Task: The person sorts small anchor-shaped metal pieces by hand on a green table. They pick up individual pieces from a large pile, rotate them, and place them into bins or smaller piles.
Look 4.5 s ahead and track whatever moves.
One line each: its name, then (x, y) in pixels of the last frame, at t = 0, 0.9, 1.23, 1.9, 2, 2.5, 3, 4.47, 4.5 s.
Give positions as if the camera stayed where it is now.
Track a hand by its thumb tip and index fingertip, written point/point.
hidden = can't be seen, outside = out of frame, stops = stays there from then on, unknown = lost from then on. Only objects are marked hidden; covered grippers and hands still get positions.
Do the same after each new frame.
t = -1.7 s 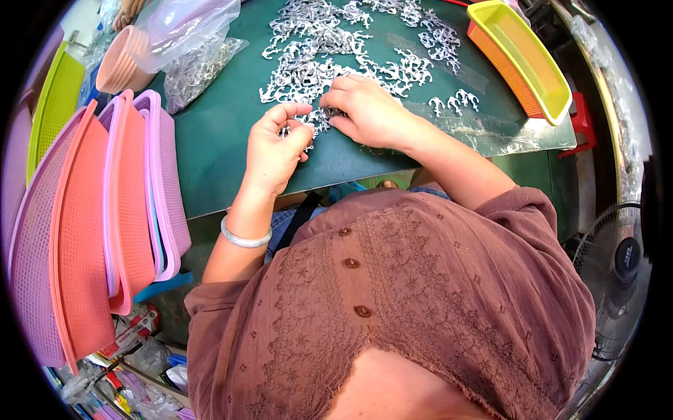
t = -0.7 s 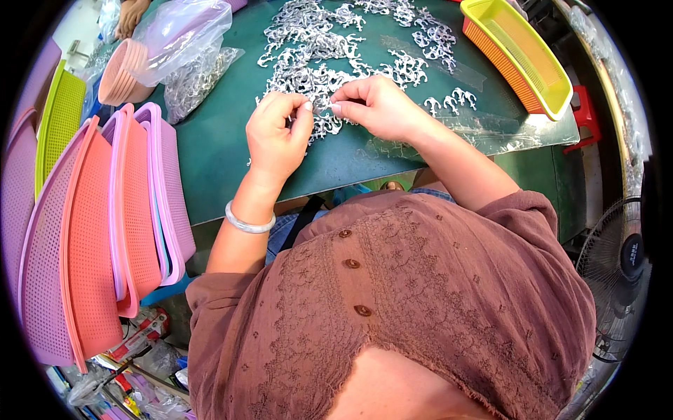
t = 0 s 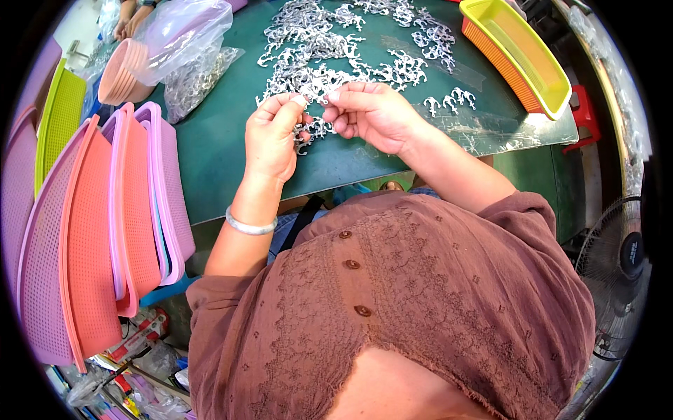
bunch of metal anchor pieces: (301, 132) (304, 130) (298, 130) (301, 131) (303, 131) (275, 133) (240, 93) hidden hidden
silver anchor piece: (316, 99) (318, 104) (321, 126) (318, 118) (316, 116) hidden hidden hidden hidden
left hand: (300, 98)/(301, 101) (296, 100)/(309, 100) (295, 96)/(306, 94) (300, 100)/(312, 95) (300, 103)/(312, 97) (271, 108)/(278, 106) (234, 73)/(235, 63) (370, 95)/(370, 98) (364, 96)/(365, 97)
right hand: (336, 93)/(330, 101) (334, 100)/(325, 102) (333, 106)/(327, 109) (328, 122)/(328, 115) (327, 123)/(327, 115) (341, 126)/(334, 115) (333, 121)/(336, 117) (394, 94)/(391, 101) (392, 90)/(390, 97)

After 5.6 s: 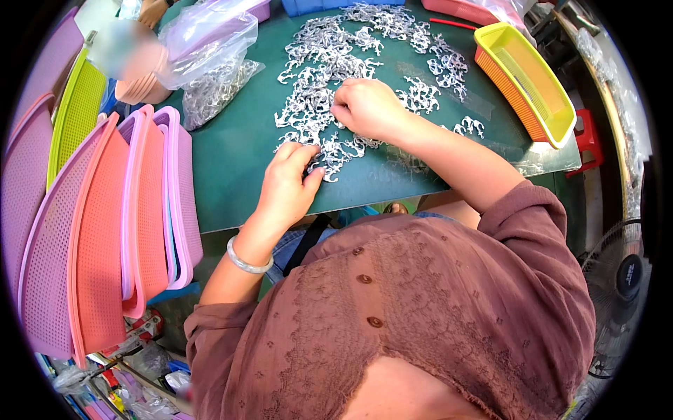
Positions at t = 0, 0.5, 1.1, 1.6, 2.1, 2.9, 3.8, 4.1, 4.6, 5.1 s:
silver anchor piece: hidden hidden hidden hidden hidden hidden (337, 106) (333, 95) (333, 94) (321, 101)
left hand: (317, 170)/(315, 150) (322, 108)/(327, 105) (329, 87)/(332, 90) (346, 113)/(345, 111) (322, 97)/(333, 96) (315, 100)/(325, 94) (337, 110)/(340, 112) (320, 96)/(324, 100) (316, 91)/(330, 90) (308, 90)/(323, 95)
right hand: (337, 109)/(343, 105) (352, 95)/(350, 97) (357, 94)/(350, 99) (355, 93)/(348, 96) (351, 104)/(346, 98) (363, 100)/(360, 98) (350, 106)/(345, 100) (344, 101)/(337, 103) (341, 102)/(339, 108) (356, 89)/(353, 87)

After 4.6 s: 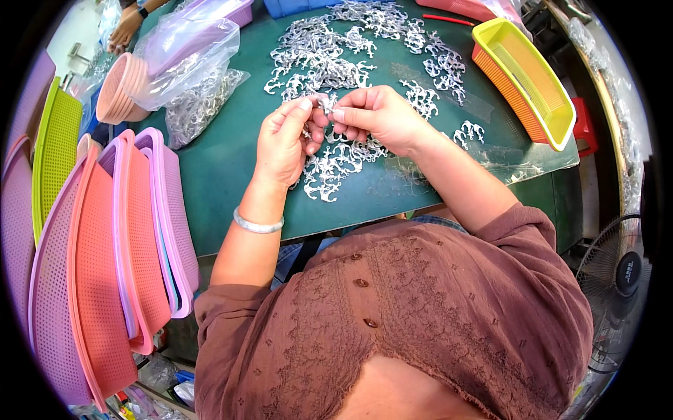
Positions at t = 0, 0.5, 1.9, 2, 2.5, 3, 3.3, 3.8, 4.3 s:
silver anchor piece: (326, 104) (313, 113) hidden hidden hidden hidden hidden hidden hidden
left hand: (307, 102)/(323, 100) (298, 102)/(315, 106) (316, 111)/(323, 109) (315, 110)/(324, 106) (309, 105)/(322, 96) (292, 103)/(301, 99) (311, 109)/(316, 101) (306, 105)/(310, 107) (302, 102)/(317, 97)
right hand: (335, 113)/(333, 119) (351, 97)/(346, 95) (345, 110)/(343, 116) (344, 111)/(342, 116) (341, 117)/(341, 116) (341, 107)/(340, 97) (341, 100)/(341, 97) (335, 108)/(328, 114) (333, 116)/(330, 117)

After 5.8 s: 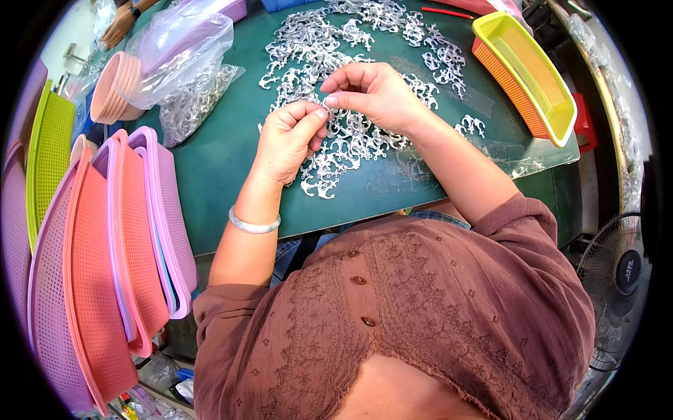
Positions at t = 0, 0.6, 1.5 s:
silver anchor piece: (320, 101) (327, 99) (467, 103)
left hand: (323, 111)/(329, 116) (310, 104)/(320, 110) (308, 109)/(319, 112)
right hand: (331, 98)/(325, 90) (337, 87)/(335, 98) (465, 90)/(468, 94)

